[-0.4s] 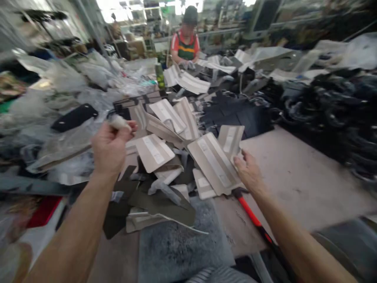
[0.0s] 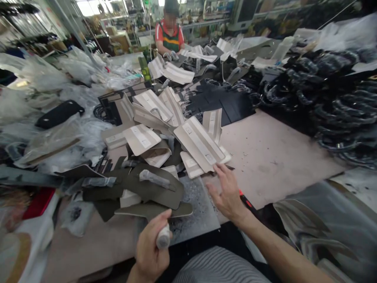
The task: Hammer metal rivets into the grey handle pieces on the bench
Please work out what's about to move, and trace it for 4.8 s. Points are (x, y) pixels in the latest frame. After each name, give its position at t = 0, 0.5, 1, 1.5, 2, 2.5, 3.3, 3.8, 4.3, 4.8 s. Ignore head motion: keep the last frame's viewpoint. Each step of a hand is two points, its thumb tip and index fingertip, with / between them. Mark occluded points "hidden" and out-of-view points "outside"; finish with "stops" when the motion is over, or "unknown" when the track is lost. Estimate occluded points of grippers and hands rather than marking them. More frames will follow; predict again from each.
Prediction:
red and black claw hammer: (249, 205) (249, 205) (249, 205) (249, 205) (249, 205) (249, 205) (242, 197) (258, 224) (243, 185) (241, 186)
metal rivet punch: (164, 237) (162, 177) (139, 174) (152, 171) (164, 191) (189, 185) (191, 183) (195, 185) stops
olive and beige panel with wrapped handle: (199, 143) (199, 143) (199, 144) (201, 138) (197, 224) (205, 221) stops
olive and beige panel with white strips: (154, 210) (139, 179) (133, 175) (134, 164) (133, 168) stops
left hand: (167, 233)/(169, 222) (159, 177)/(163, 171) (139, 178)/(140, 171) (152, 172)/(154, 166) (171, 194)/(169, 187) (196, 188)/(193, 183) (197, 186)/(195, 182) (198, 189)/(200, 187) stops
right hand: (208, 186)/(212, 167) (166, 177)/(165, 162) (210, 161)/(213, 149) (212, 152)/(208, 157) (211, 206)/(201, 210) (219, 195)/(207, 193) (238, 193)/(238, 189) (249, 213)/(250, 221) (238, 192)/(243, 198) (237, 193)/(235, 197)

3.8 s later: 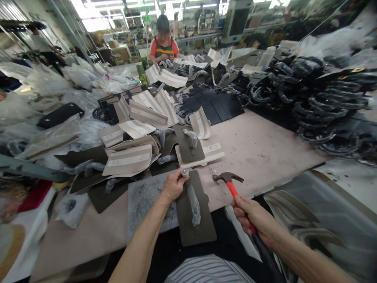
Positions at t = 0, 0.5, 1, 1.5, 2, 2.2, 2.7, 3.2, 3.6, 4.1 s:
red and black claw hammer: (240, 203) (218, 160) (219, 164) (224, 182) (233, 189) (233, 189) (233, 189) (233, 189) (233, 189) (231, 192)
metal rivet punch: (184, 174) (186, 176) (186, 176) (186, 176) (169, 167) (151, 164) (184, 175) (186, 174) (188, 174) (190, 175)
olive and beige panel with wrapped handle: (195, 208) (195, 208) (195, 208) (195, 208) (192, 210) (201, 203) (197, 211) (198, 209) (199, 210) (200, 212)
left hand: (187, 177)/(189, 176) (188, 178)/(190, 178) (187, 179)/(191, 178) (189, 181)/(191, 172) (175, 166)/(174, 165) (162, 164)/(157, 159) (189, 178)/(188, 173) (191, 177)/(190, 174) (191, 177)/(192, 175) (193, 180)/(196, 179)
right hand: (232, 194)/(234, 202) (214, 166)/(219, 172) (214, 168)/(214, 174) (220, 179)/(223, 186) (192, 207)/(192, 207) (205, 186)/(202, 182) (191, 197)/(192, 186) (194, 202)/(194, 190) (197, 202)/(195, 189) (224, 188)/(226, 189)

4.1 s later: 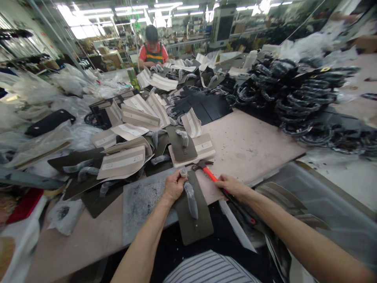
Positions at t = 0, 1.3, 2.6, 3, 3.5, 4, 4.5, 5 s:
red and black claw hammer: (222, 186) (220, 179) hidden hidden (221, 180) stops
metal rivet punch: (183, 173) (184, 175) (164, 175) (163, 175) (163, 176) (163, 175) stops
olive and beige panel with wrapped handle: (182, 144) (182, 144) (182, 144) (182, 144) (182, 144) (182, 144) (180, 144) (187, 199)
left hand: (186, 178)/(188, 176) (186, 178)/(189, 176) (170, 178)/(168, 174) stops

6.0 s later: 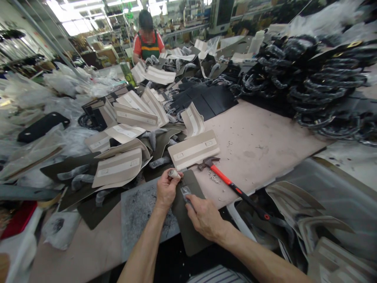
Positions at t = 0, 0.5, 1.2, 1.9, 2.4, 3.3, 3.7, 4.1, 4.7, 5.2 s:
red and black claw hammer: (231, 186) (231, 186) (227, 185) (215, 168) (218, 165) (231, 183) stops
metal rivet punch: (173, 174) (173, 175) (177, 177) (181, 177) (181, 177) (171, 172) (137, 169) (170, 179) (174, 176) (177, 176)
olive and beige panel with wrapped handle: (192, 211) (192, 211) (193, 212) (193, 212) (193, 212) (195, 215) (205, 211) (194, 216) (195, 212) (196, 214)
left hand: (179, 175)/(176, 171) (179, 177)/(177, 172) (182, 180)/(181, 175) (183, 180)/(185, 178) (183, 181)/(186, 177) (179, 174)/(176, 172) (150, 169)/(146, 166) (177, 179)/(175, 175) (181, 178)/(179, 175) (183, 179)/(183, 176)
right hand: (188, 205)/(185, 199) (184, 209)/(185, 197) (223, 185)/(225, 186) (210, 173)/(216, 177) (211, 174)/(213, 179) (192, 224)/(188, 222) (192, 190)/(194, 185) (186, 200)/(184, 187) (188, 203)/(184, 196) (204, 191)/(202, 180)

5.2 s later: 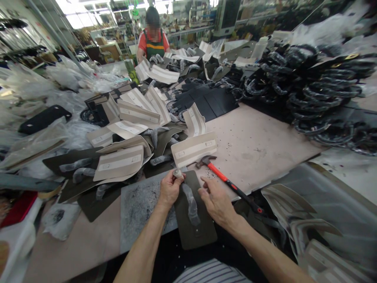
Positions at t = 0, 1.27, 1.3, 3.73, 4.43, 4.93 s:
metal rivet punch: (177, 174) (183, 177) (183, 177) (150, 179) (169, 172) (172, 172)
olive and beige panel with wrapped handle: (194, 149) (194, 149) (194, 149) (185, 212) (192, 213) (187, 205)
left hand: (183, 177)/(182, 174) (185, 180)/(188, 178) (185, 180)/(188, 178) (157, 176)/(156, 175) (175, 174)/(173, 170) (178, 174)/(176, 171)

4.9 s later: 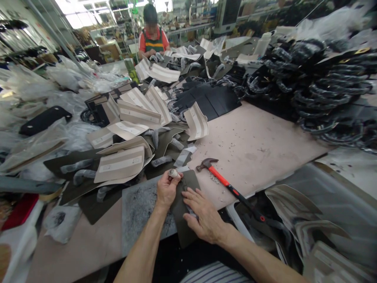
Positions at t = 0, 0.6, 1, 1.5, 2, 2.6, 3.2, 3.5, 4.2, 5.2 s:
red and black claw hammer: (230, 187) (230, 187) (228, 188) (228, 165) (213, 179) (216, 175) (227, 187) stops
metal rivet punch: (173, 174) (177, 174) (181, 175) (181, 175) (182, 178) (181, 177) (157, 174) (150, 178) (168, 170) (173, 178)
olive and beige panel with wrapped handle: (189, 208) (191, 209) (192, 213) (192, 213) (192, 213) (192, 213) (195, 205) (192, 194) (188, 217) (191, 214)
left hand: (180, 176)/(177, 173) (181, 177)/(181, 174) (183, 180)/(187, 176) (183, 180)/(186, 178) (183, 181)/(186, 179) (183, 181)/(186, 178) (163, 173)/(161, 172) (158, 178)/(156, 175) (175, 173)/(174, 171) (178, 182)/(180, 179)
right hand: (186, 217)/(181, 203) (186, 218)/(181, 204) (221, 186)/(221, 181) (219, 172)/(221, 179) (212, 178)/(215, 182) (201, 185)/(198, 174) (201, 182)/(197, 177) (195, 200)/(197, 187) (185, 206)/(187, 188) (196, 194)/(197, 192)

